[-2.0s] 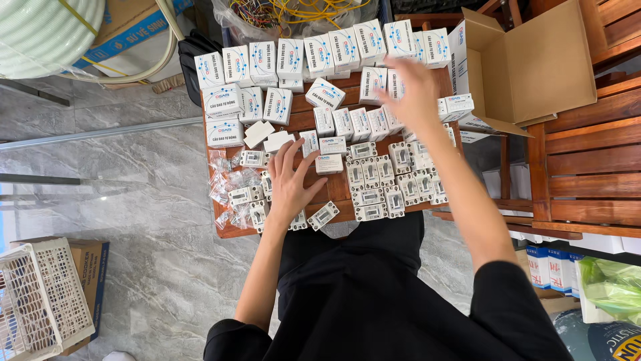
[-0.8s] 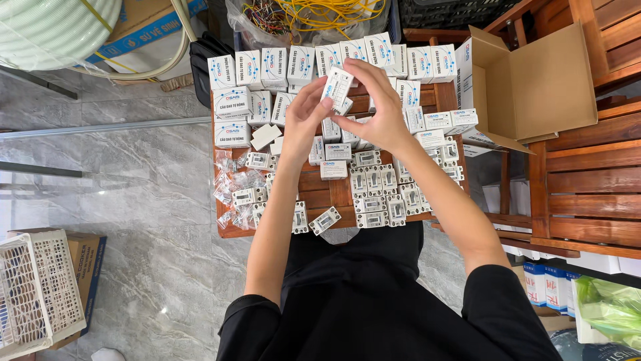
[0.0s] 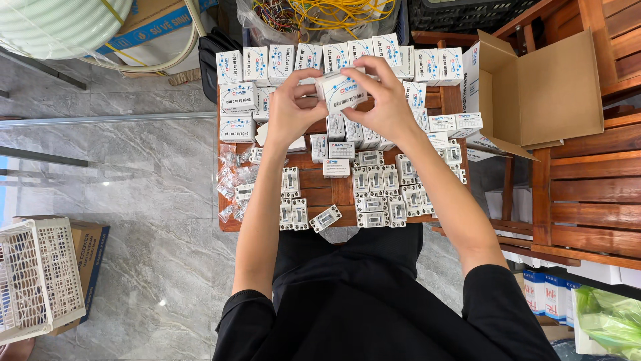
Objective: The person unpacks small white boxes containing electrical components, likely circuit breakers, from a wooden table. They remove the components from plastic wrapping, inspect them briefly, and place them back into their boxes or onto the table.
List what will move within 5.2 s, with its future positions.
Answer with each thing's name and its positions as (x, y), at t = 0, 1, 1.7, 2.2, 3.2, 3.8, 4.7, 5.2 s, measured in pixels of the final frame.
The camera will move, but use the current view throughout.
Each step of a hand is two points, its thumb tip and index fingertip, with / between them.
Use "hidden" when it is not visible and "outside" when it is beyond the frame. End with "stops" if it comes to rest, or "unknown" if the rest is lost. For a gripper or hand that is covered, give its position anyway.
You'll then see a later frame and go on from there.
small white printed box: (342, 91) (323, 97) (327, 118) (334, 120) (357, 109) stops
white circuit breaker: (325, 218) (325, 218) (325, 218) (325, 218) (325, 218) (325, 218) (321, 158) (329, 118)
left hand: (325, 103)/(321, 77) (320, 110)/(319, 76) (305, 131)/(307, 90) (317, 131)/(309, 89) (324, 129)/(319, 114) (316, 140)/(313, 126) (316, 176)/(311, 150) (346, 141)/(314, 98)
right hand: (344, 107)/(342, 72) (326, 120)/(343, 81) (350, 106)/(338, 98) (354, 107)/(348, 94) (362, 132)/(371, 110) (375, 137)/(386, 110) (370, 159)/(368, 149) (346, 129)/(350, 107)

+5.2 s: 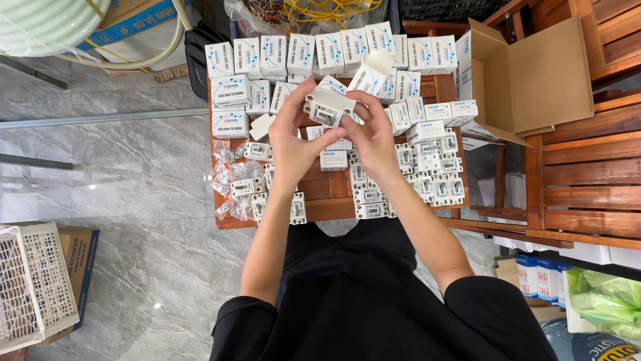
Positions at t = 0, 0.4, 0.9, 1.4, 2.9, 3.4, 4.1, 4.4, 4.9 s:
small white printed box: (370, 76) (370, 76) (370, 76) (370, 76) (380, 72) (363, 94) (331, 133) (326, 121) (349, 121)
white circuit breaker: (329, 106) (330, 106) (329, 108) (325, 116) (426, 90) (415, 88) (345, 105) (351, 113) (365, 112)
left hand: (347, 129)/(313, 86) (340, 122)/(304, 87) (316, 122)/(304, 96) (333, 135)/(308, 111) (373, 95)/(356, 72) (330, 126)/(326, 94) (335, 147)/(314, 125) (334, 135)/(304, 105) (347, 146)/(315, 101)
right hand: (346, 117)/(349, 95) (345, 118)/(346, 92) (342, 122)/(344, 95) (339, 130)/(345, 96) (447, 95)/(432, 88) (428, 100)/(425, 74) (361, 110)/(351, 89) (359, 107)/(357, 96) (366, 92)/(375, 85)

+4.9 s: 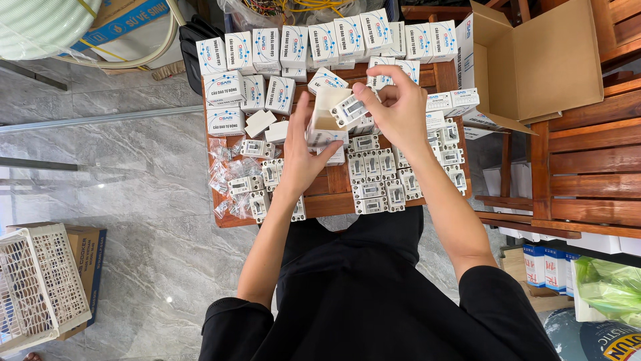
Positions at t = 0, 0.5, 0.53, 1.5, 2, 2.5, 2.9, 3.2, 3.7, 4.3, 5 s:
small white printed box: (327, 122) (329, 128) (329, 128) (316, 114) (325, 103) (326, 103) (328, 102) (323, 96) (312, 118) (319, 125) (314, 127)
white circuit breaker: (355, 107) (354, 110) (354, 110) (319, 106) hidden hidden hidden hidden (316, 116) (321, 125) hidden
small clear plastic packet: hidden hidden hidden hidden hidden hidden hidden (245, 116) (334, 98) (344, 104) hidden
left hand: (340, 142)/(305, 97) (344, 151)/(312, 119) (344, 151)/(313, 120) (338, 132)/(297, 112) (329, 112)/(302, 100) (341, 118)/(302, 98) (342, 117)/(302, 97) (330, 119)/(294, 103) (326, 133)/(289, 116) (330, 138)/(293, 133) (336, 136)/(305, 122)
right hand: (356, 86)/(366, 78) (351, 96)/(359, 94) (349, 96)/(359, 95) (324, 114)/(326, 113) (230, 133)/(230, 131) (218, 150)/(220, 156) (220, 150)/(218, 149) (257, 121)/(255, 120) (332, 107)/(333, 92) (346, 114)/(344, 102) (317, 122)/(317, 119)

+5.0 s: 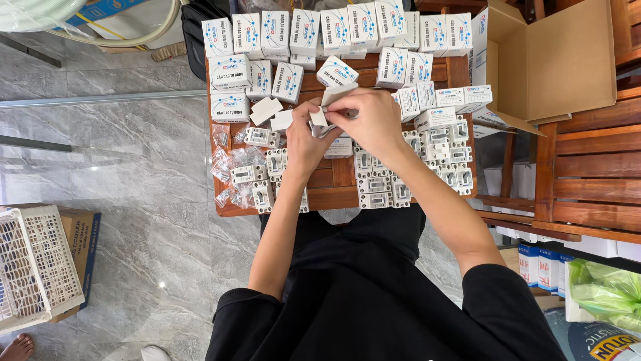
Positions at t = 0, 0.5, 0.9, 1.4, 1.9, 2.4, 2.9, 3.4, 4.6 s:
small white printed box: (324, 117) (327, 107) (333, 109) (333, 113) (334, 116) (337, 120) (336, 119) (334, 122) (334, 139)
left hand: (345, 128)/(315, 112) (335, 122)/(300, 102) (344, 127)/(313, 102) (344, 131)/(313, 103) (348, 133)/(325, 104) (350, 135)/(325, 106) (349, 132)/(317, 96) (347, 129)/(314, 104) (271, 131)/(294, 116)
right hand: (329, 112)/(329, 109) (326, 120)/(325, 98) (343, 97)/(337, 96) (342, 95)/(341, 82) (348, 101)/(345, 80) (345, 98)/(341, 88) (343, 99)/(340, 88) (336, 103)/(334, 96) (346, 137)/(345, 133)

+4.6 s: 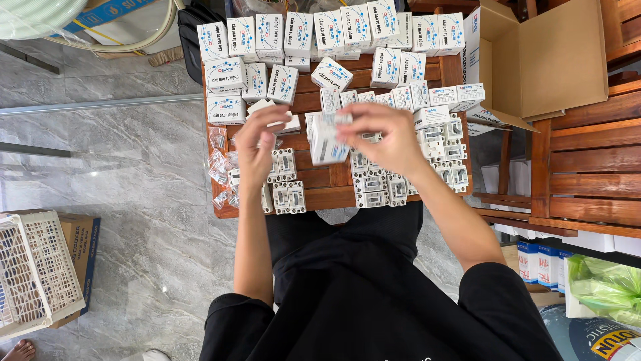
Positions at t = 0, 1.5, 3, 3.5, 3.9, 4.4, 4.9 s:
small white printed box: (330, 138) (334, 167) stops
small white printed box: (451, 32) (475, 22) (362, 98) (365, 114) (363, 116) (362, 118) (344, 116)
left hand: (266, 131)/(289, 117) (300, 123)/(305, 123) (335, 113)/(328, 79) (335, 131)/(337, 95) (334, 132)/(337, 100) (313, 126)/(336, 99) (345, 113)/(336, 67)
right hand: (341, 136)/(339, 132) (452, 32)/(468, 47) (365, 109)/(365, 75) (367, 115)/(360, 85) (367, 120)/(360, 88) (369, 116)/(356, 90) (352, 120)/(341, 89)

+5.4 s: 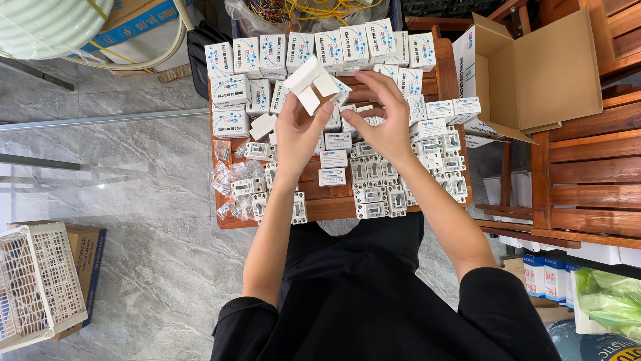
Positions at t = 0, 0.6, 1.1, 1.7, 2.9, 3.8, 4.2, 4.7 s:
small white printed box: (317, 88) (332, 102) (320, 100) (331, 106) (333, 124) (335, 130) stops
white circuit breaker: (365, 148) (365, 148) (365, 148) (365, 148) (365, 148) (368, 148) (379, 149) (351, 104)
left hand: (331, 104)/(312, 81) (320, 112)/(311, 72) (294, 105)/(299, 80) (304, 109)/(281, 78) (336, 144)/(302, 93) (320, 158)/(309, 145) (350, 158)/(345, 141) (323, 105)/(328, 93)
right hand: (341, 112)/(356, 76) (337, 104)/(347, 91) (348, 103)/(346, 97) (347, 100)/(334, 98) (345, 149)/(348, 94) (370, 147)/(376, 152) (394, 147)/(396, 154) (358, 104)/(350, 88)

